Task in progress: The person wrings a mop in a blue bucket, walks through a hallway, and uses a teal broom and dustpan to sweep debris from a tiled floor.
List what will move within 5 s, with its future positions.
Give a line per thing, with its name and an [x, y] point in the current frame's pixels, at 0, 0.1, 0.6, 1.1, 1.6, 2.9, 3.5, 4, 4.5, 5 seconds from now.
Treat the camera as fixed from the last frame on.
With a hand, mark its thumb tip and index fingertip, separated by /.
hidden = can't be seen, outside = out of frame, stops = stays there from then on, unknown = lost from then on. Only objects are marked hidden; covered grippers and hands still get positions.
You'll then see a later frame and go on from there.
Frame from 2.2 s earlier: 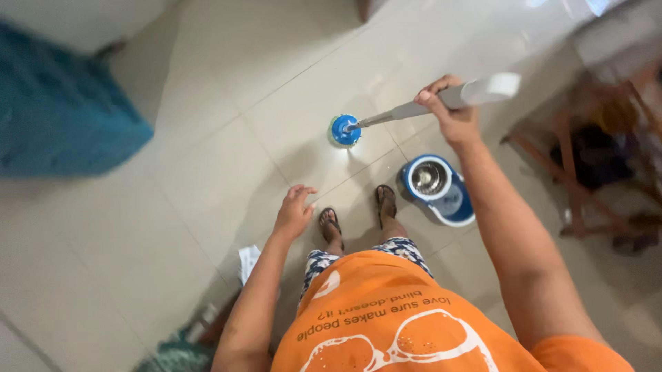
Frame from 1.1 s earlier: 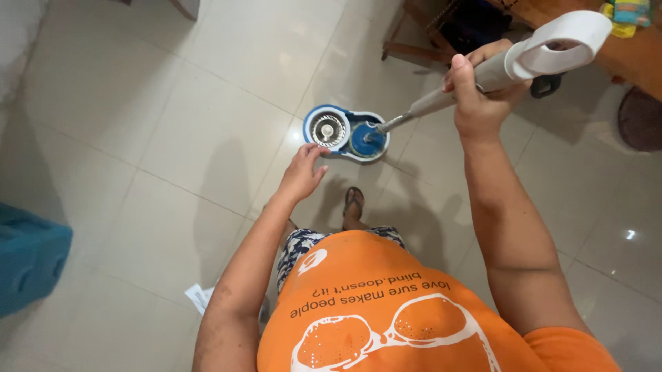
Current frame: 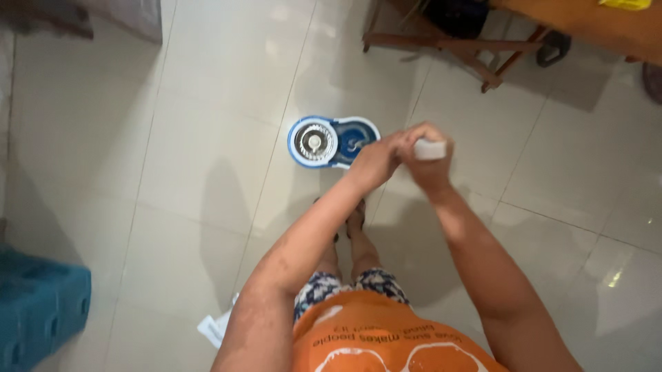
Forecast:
spin mop with grey handle and blue head: [391, 148] [388, 145] [376, 143] [378, 147] [381, 151] [384, 165] [385, 154] [377, 145] [373, 155] [376, 157]
left hand: [404, 157]/[409, 139] [399, 155]/[405, 142] [383, 160]/[387, 144] [392, 159]/[397, 146] [405, 165]/[418, 144] [412, 178]/[418, 167] [407, 168]/[412, 149] [393, 163]/[400, 148] [393, 175]/[400, 157] [405, 173]/[410, 155]
right hand: [402, 141]/[409, 145] [393, 143]/[400, 145] [380, 149]/[389, 151] [386, 156]/[393, 154] [396, 159]/[402, 160] [405, 181]/[413, 182] [401, 169]/[410, 172] [392, 157]/[401, 158] [380, 176]/[387, 173] [404, 170]/[410, 173]

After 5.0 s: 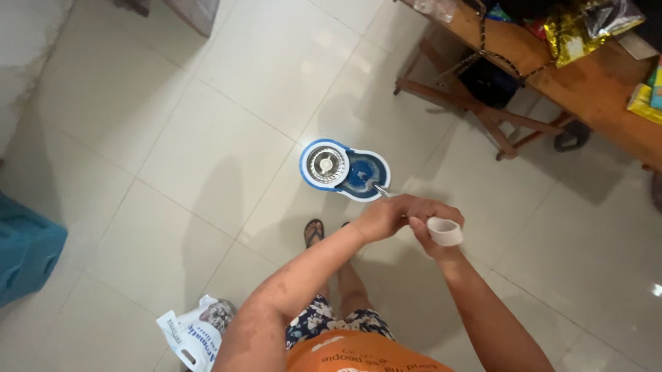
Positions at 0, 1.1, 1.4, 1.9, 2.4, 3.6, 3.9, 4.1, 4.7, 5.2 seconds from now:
spin mop with grey handle and blue head: [388, 196] [385, 202] [395, 208] [347, 214] [292, 201] [307, 170] [316, 173] [322, 165] [324, 170] [315, 177]
left hand: [411, 219]/[420, 204] [385, 213]/[397, 201] [397, 215]/[407, 195] [353, 219]/[351, 196] [304, 196]/[308, 178] [324, 186]/[331, 161] [331, 187]/[336, 169] [337, 178]/[342, 159] [333, 183]/[343, 172] [327, 194]/[336, 177]
right hand: [412, 216]/[418, 221] [384, 224]/[395, 226] [386, 220]/[397, 211] [317, 231]/[329, 223] [261, 212]/[269, 201] [298, 173]/[311, 182] [316, 180]/[324, 181] [316, 172]/[326, 170] [318, 180]/[328, 178] [321, 183]/[327, 187]

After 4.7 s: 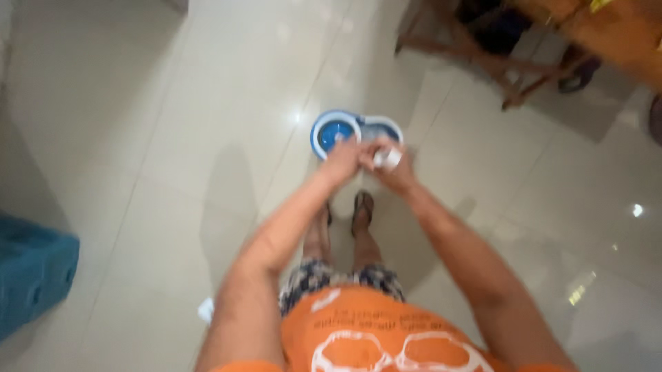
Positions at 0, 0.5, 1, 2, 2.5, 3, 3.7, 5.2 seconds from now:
spin mop with grey handle and blue head: [359, 147] [353, 155] [351, 159] [366, 181] [354, 184] [359, 163] [368, 155] [361, 175]
left hand: [367, 158]/[375, 145] [362, 170]/[371, 152] [364, 171]/[368, 155] [390, 183]/[382, 162] [371, 179]/[361, 163] [385, 161]/[374, 144] [388, 155]/[384, 137] [383, 174]/[373, 156]
right hand: [358, 158]/[367, 155] [366, 161]/[372, 164] [358, 172]/[367, 172] [393, 200]/[401, 194] [363, 212]/[370, 207] [382, 167]/[389, 165] [390, 158]/[398, 156] [378, 195]/[384, 192]

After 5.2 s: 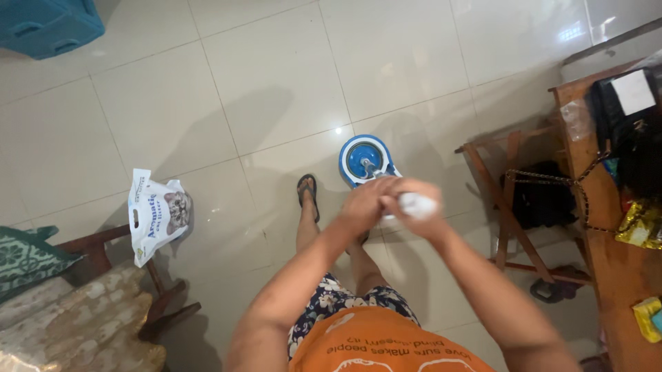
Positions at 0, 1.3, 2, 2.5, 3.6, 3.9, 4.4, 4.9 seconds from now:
left hand: [390, 199]/[398, 179] [400, 192]/[413, 180] [414, 198]/[425, 180] [399, 196]/[407, 179] [388, 193]/[396, 176] [404, 202]/[422, 178] [391, 204]/[399, 184] [389, 192]/[397, 176]
right hand: [385, 198]/[390, 201] [411, 181]/[419, 182] [433, 193]/[441, 194] [393, 193]/[400, 195] [385, 191]/[394, 192] [423, 201]/[437, 204] [383, 213]/[392, 208] [384, 195]/[390, 190]

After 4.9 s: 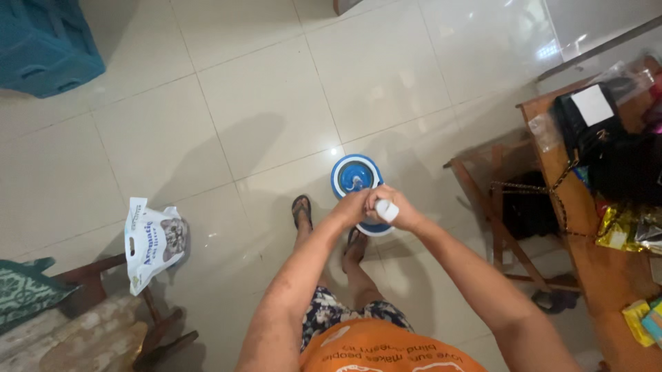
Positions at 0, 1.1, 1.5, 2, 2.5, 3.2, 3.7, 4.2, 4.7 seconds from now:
left hand: [372, 209]/[378, 194] [378, 207]/[387, 186] [369, 203]/[379, 193] [292, 204]/[306, 175] [301, 183]/[317, 156] [284, 86]/[306, 60] outside outside outside
right hand: [365, 212]/[370, 207] [382, 202]/[393, 207] [370, 199]/[377, 200] [364, 191]/[373, 194] [350, 196]/[362, 187] [423, 109]/[449, 88] [448, 16]/[468, 8] outside outside

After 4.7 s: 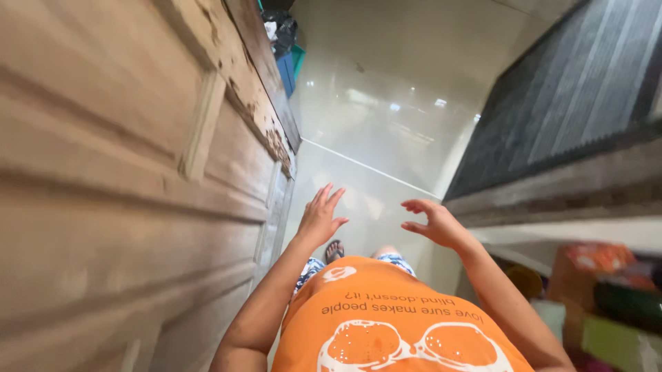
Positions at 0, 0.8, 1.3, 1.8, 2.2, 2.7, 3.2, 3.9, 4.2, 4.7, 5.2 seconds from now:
teal broom and dustpan set: [298, 59] [298, 59] [298, 59] [298, 59] [298, 59] outside outside [382, 24] [414, 50] [439, 77] [449, 80]
left hand: [347, 222]/[342, 190] [327, 57]/[309, 31] outside outside outside outside/[294, 8] outside [372, 22]/[367, 30] [403, 55]/[401, 62] [436, 83]/[437, 87] [442, 82]/[438, 89]
right hand: [402, 230]/[403, 209] [377, 27]/[369, 16] outside outside outside outside outside outside [428, 20]/[426, 34] [472, 64]/[460, 60] [480, 50]/[470, 47]

